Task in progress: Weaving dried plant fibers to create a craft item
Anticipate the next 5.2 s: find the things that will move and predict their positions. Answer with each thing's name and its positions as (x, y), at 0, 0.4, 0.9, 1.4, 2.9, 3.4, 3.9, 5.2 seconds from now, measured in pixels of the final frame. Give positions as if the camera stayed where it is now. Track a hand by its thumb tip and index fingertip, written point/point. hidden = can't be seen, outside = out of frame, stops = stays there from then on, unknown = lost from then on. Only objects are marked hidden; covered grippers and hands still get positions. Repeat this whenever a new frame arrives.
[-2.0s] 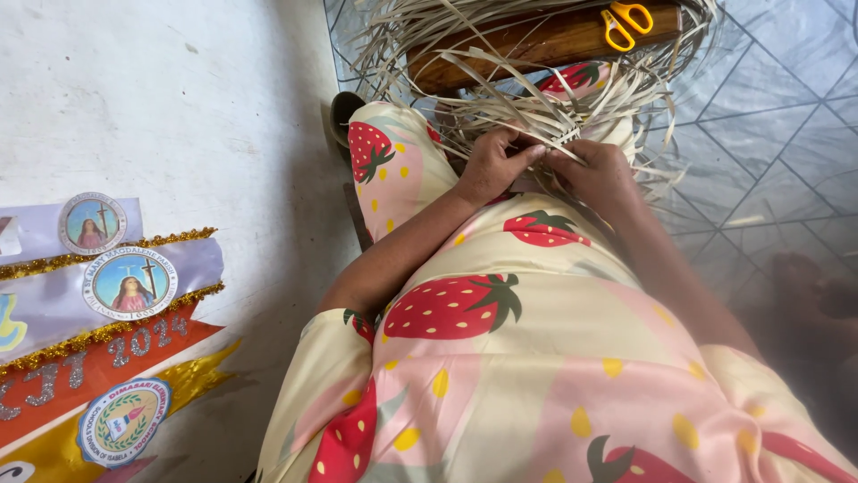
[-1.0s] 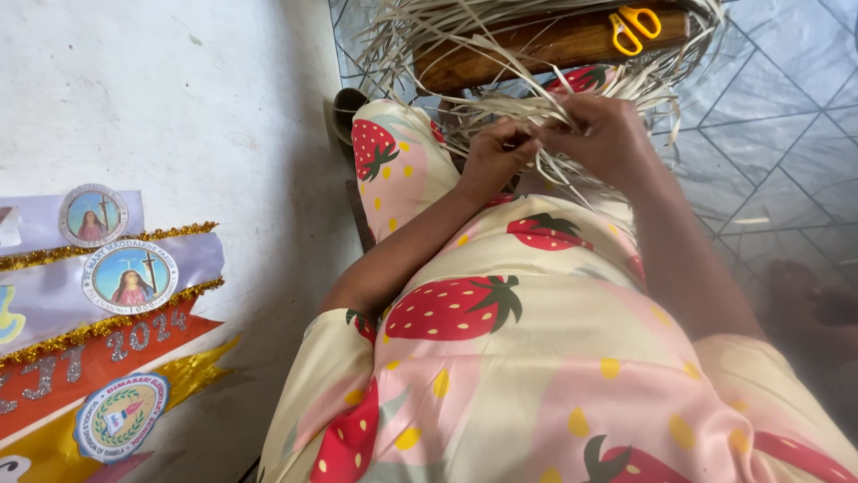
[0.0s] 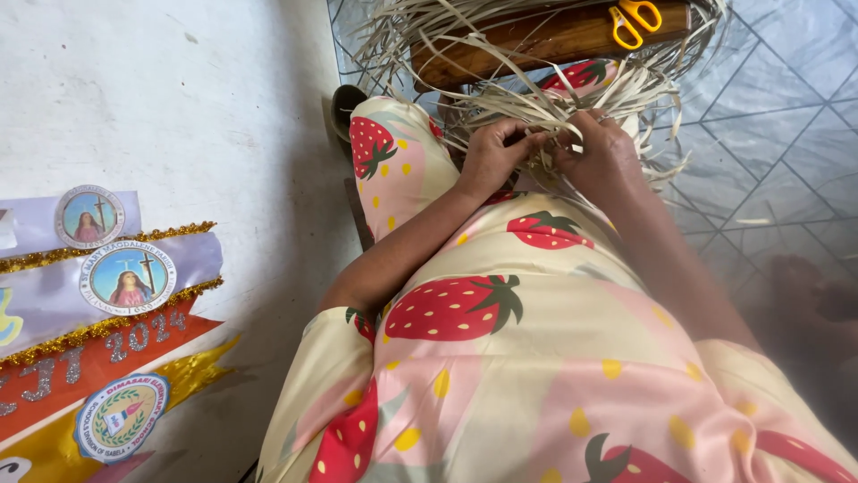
right hand: (551, 151)/(565, 136) (573, 151)/(576, 146) (546, 171)/(559, 168) (553, 140)/(545, 109) (556, 162)/(564, 152) (553, 155)/(559, 155) (542, 170)/(553, 157) (528, 185)/(536, 132)

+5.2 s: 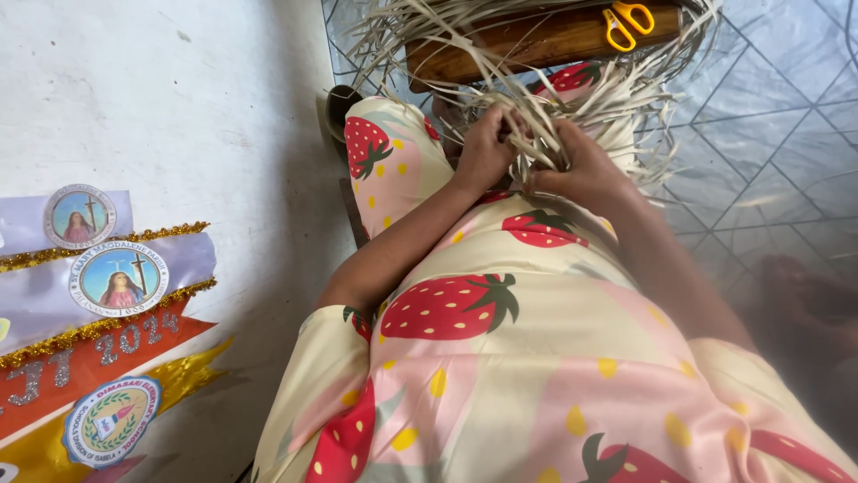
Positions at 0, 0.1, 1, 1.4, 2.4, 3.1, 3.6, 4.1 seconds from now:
left hand: (526, 130)/(521, 125) (528, 140)/(527, 133) (514, 98)/(514, 104) (344, 52)/(366, 61) (537, 134)/(523, 141) (543, 126)/(514, 148) (530, 138)/(503, 154) (533, 148)/(527, 147)
right hand: (524, 184)/(532, 131) (534, 180)/(537, 120) (546, 177)/(556, 177) (545, 180)/(557, 180) (540, 153)/(556, 145) (545, 136)/(543, 132) (539, 196)/(531, 161) (532, 113)/(530, 111)

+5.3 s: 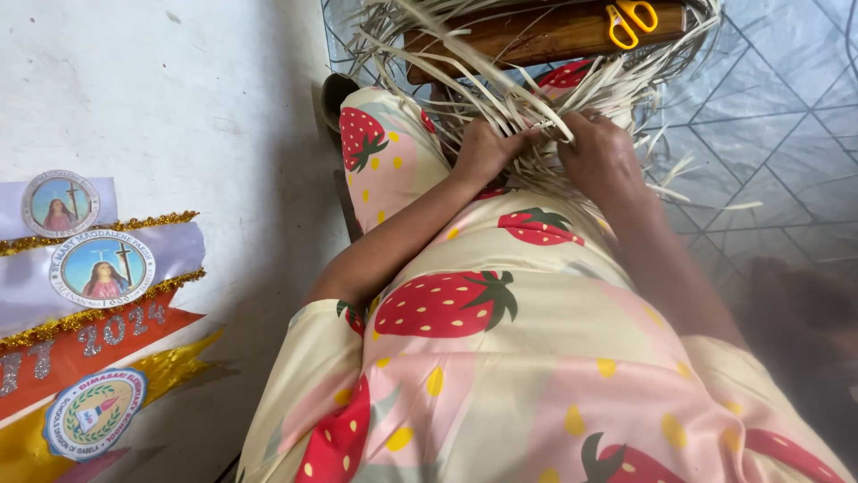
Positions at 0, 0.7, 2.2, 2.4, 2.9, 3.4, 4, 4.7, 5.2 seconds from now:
partly woven bundle of dried leaf strips: (544, 126) (545, 127) (534, 133) (546, 131) (542, 133) (542, 135) (539, 134) (529, 132) (514, 128)
left hand: (546, 124)/(508, 152) (533, 133)/(532, 122) (525, 143)/(522, 138) (527, 143)/(535, 138) (529, 135)/(530, 131) (530, 137)/(530, 131) (525, 139)/(529, 129) (514, 124)/(515, 116) (455, 102)/(461, 102)
right hand: (552, 145)/(563, 135) (560, 146)/(565, 139) (546, 151)/(540, 132) (552, 106)/(562, 90) (546, 160)/(557, 150) (540, 182)/(542, 170) (547, 177)/(532, 159) (521, 184)/(540, 185) (525, 179)/(528, 181)

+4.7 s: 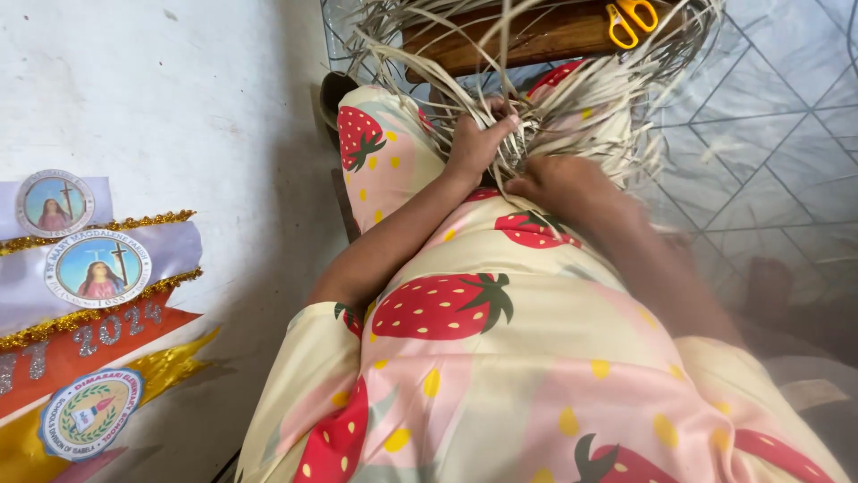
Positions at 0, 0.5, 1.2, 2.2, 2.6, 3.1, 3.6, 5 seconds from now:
partly woven bundle of dried leaf strips: (527, 130) (512, 126) (546, 118) (552, 122) (548, 124) stops
left hand: (512, 122)/(512, 114) (453, 99)/(458, 99) (534, 120)/(524, 105) (548, 120)/(532, 114) (537, 118)/(523, 120) (544, 130)/(533, 122) (538, 141)/(540, 125) (535, 125)/(528, 120)
right hand: (519, 182)/(537, 183) (523, 177)/(525, 179) (574, 138)/(573, 128) (554, 146)/(559, 139) (545, 159)/(549, 152) (552, 158)/(551, 150) (562, 132)/(549, 104) (566, 142)/(583, 132)

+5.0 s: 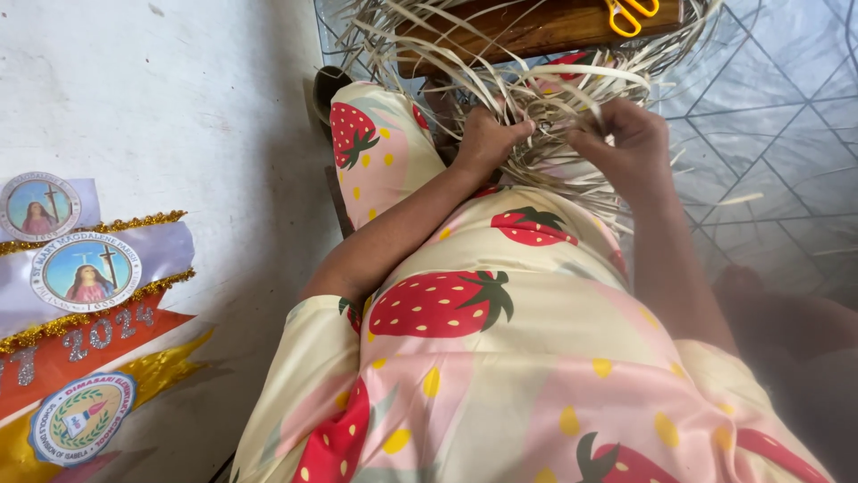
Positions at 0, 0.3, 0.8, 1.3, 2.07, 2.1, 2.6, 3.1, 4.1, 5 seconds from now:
partly woven bundle of dried leaf strips: (544, 127) (542, 126) (541, 132) (540, 128) (541, 128) (542, 127) (541, 130) (524, 134) (544, 123) (549, 134)
left hand: (531, 123)/(524, 117) (535, 115)/(520, 116) (545, 120)/(513, 131) (531, 146)/(531, 139) (523, 129)/(528, 112) (523, 129)/(529, 111) (539, 133)/(530, 119) unknown
right hand: (562, 140)/(578, 130) (553, 159)/(557, 140) (550, 153)/(560, 147) (549, 118)/(556, 109) (677, 79)/outside (657, 97)/outside (509, 178)/(533, 181) (512, 175)/(530, 185) (512, 163)/(529, 168) (546, 108)/(552, 102)

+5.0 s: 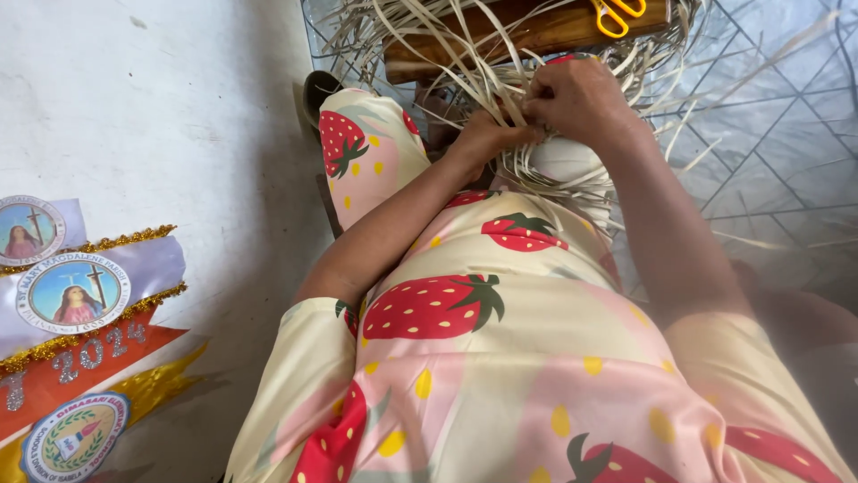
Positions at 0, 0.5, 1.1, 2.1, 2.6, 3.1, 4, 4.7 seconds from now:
partly woven bundle of dried leaf strips: (539, 133) (545, 125) (543, 120) (536, 121) (537, 118) (532, 112) (533, 127) (523, 121)
left hand: (536, 141)/(537, 120) (535, 128)/(533, 121) (538, 122)/(527, 114) (536, 132)/(537, 123) (533, 125)/(534, 109) (534, 127)/(536, 106) (539, 123)/(536, 120) (503, 87)/(527, 105)
right hand: (535, 108)/(541, 101) (563, 124)/(566, 115) (543, 144)/(538, 143) (550, 123)/(553, 116) (548, 111)/(550, 103) (545, 108)/(544, 100) (489, 127)/(499, 112) (552, 132)/(538, 117)

